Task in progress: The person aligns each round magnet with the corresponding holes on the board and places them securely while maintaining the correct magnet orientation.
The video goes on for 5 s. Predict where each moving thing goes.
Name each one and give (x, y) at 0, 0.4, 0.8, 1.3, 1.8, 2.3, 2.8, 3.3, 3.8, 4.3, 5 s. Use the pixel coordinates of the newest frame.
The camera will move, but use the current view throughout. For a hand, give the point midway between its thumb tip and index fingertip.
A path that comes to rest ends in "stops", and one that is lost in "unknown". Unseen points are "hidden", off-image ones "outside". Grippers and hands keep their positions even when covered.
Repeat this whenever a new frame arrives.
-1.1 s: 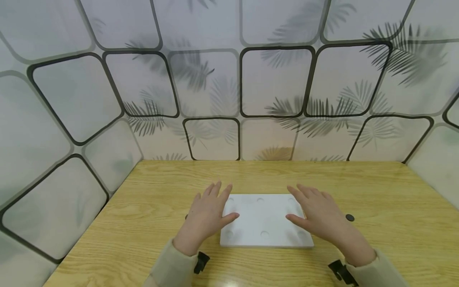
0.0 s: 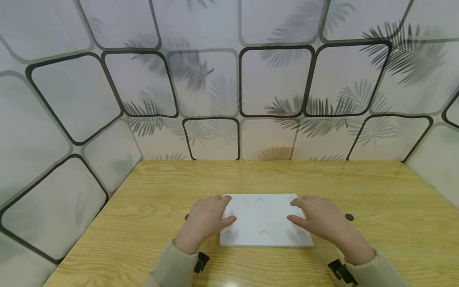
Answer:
left hand: (233, 209) (235, 210) (238, 215) (243, 223) (239, 228) (236, 239) (236, 245) (235, 245) (231, 246) stops
right hand: (289, 213) (289, 213) (289, 213) (290, 212) (289, 212) (288, 212) (298, 215) (317, 213) (335, 225) (345, 235) (350, 235)

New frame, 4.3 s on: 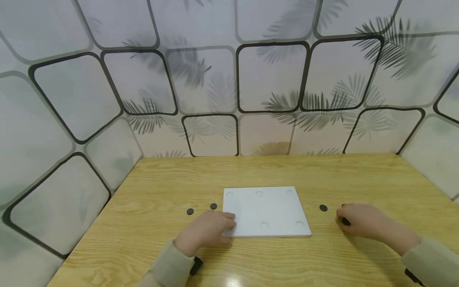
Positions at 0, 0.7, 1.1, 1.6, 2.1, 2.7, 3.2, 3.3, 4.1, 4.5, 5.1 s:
round black magnet: (346, 222) (347, 223) (348, 225) (344, 224) (319, 217) (301, 223) stops
right hand: (341, 225) (346, 225) (348, 226) (342, 226) (319, 218) (302, 223) (301, 225) (302, 225) (301, 224) (302, 224) (310, 223)

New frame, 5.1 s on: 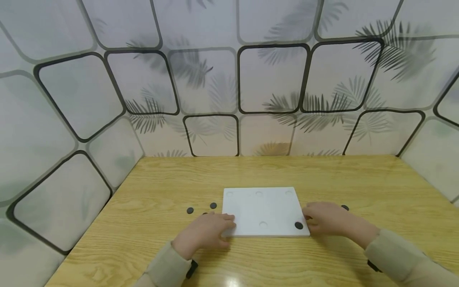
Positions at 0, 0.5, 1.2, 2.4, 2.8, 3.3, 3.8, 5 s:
right hand: (309, 223) (320, 223) (322, 221) (333, 218) (336, 218) (340, 215) stops

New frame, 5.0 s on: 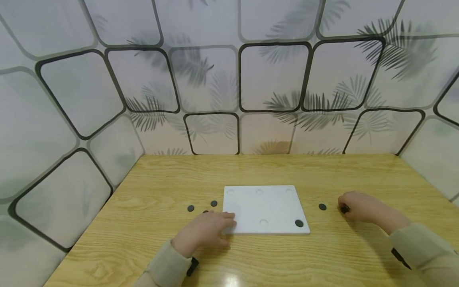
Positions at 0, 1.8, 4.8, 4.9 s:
round black magnet: (345, 209) (342, 210) (289, 191) (289, 191)
right hand: (341, 213) (342, 211) (288, 192) (288, 193)

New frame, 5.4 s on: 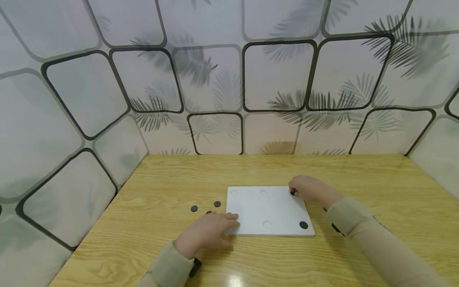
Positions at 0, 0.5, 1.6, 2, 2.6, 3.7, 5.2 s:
round black magnet: (327, 208) (327, 208) (327, 208) (327, 208) (327, 208) (328, 208) (305, 210)
right hand: (293, 194) (298, 196) (319, 202) (322, 207) (323, 210) (328, 210) (303, 212)

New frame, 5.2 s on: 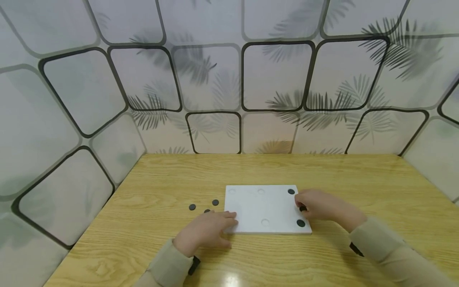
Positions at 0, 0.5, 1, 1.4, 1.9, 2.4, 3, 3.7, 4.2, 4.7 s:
round black magnet: (303, 208) (288, 214) (274, 221) (268, 222) (269, 220) (269, 219) (269, 218) (267, 220) stops
right hand: (301, 211) (287, 216) (274, 221) (269, 223) (268, 221) (269, 221) (269, 220) (266, 222) (264, 224) (269, 222)

